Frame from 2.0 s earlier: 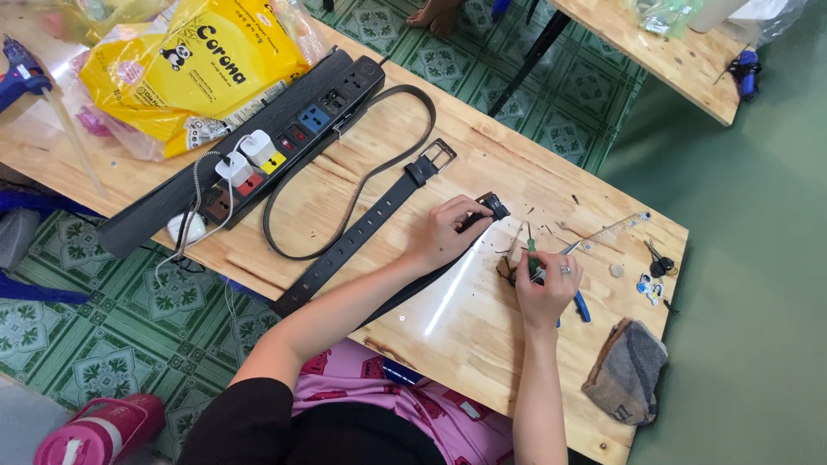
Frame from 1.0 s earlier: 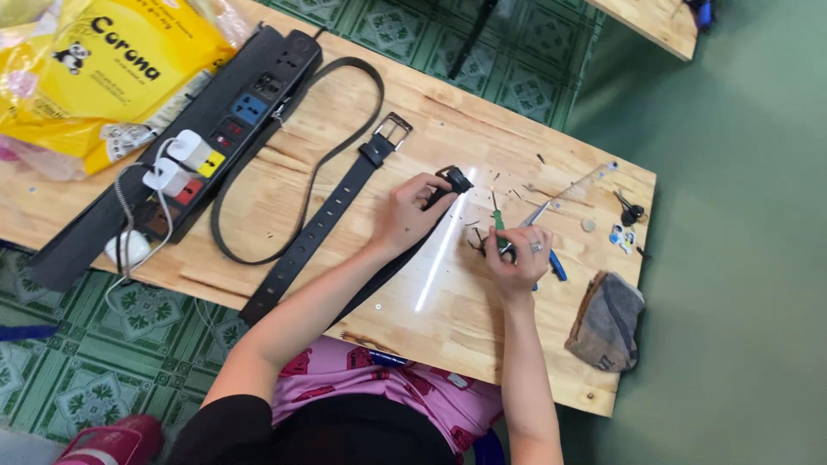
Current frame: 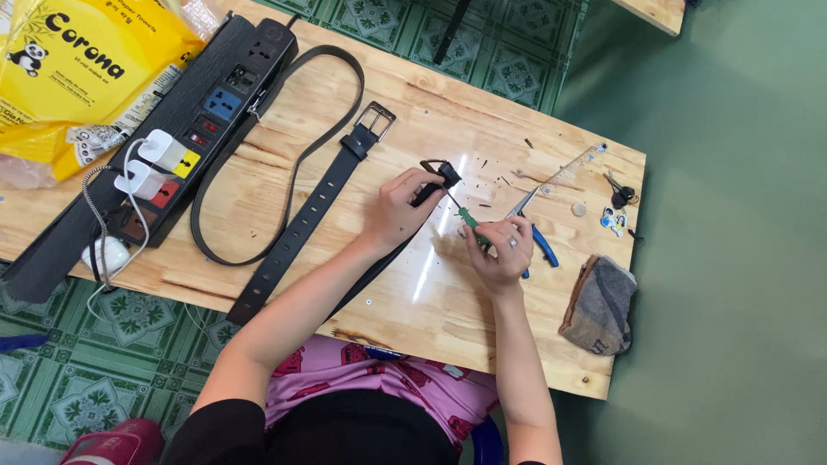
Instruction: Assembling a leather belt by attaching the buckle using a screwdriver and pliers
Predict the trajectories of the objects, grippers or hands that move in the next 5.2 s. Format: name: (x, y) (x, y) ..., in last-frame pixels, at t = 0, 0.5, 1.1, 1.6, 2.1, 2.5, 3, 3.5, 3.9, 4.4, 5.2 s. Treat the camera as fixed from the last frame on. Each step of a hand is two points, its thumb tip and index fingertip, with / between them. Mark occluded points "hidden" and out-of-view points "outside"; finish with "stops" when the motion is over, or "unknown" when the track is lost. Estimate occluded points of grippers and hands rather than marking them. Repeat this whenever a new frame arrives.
left hand: (442, 190)/(446, 181) (443, 189)/(447, 184) (445, 193)/(450, 188) (444, 194)/(448, 190) (446, 194)/(448, 190) (444, 194)/(448, 191) (444, 196)/(448, 193) (444, 198)/(444, 196) (442, 196)/(444, 198) (442, 195)/(446, 193) (442, 198)/(448, 182)
right hand: (464, 223)/(474, 229) (462, 224)/(470, 226) (466, 228)/(478, 223) (464, 219)/(467, 212) (467, 217)/(468, 213) (465, 217)/(467, 214) (464, 216)/(475, 207) (468, 219)/(476, 214) (474, 214)/(479, 210) (467, 219)/(477, 211) (473, 218)/(480, 216)

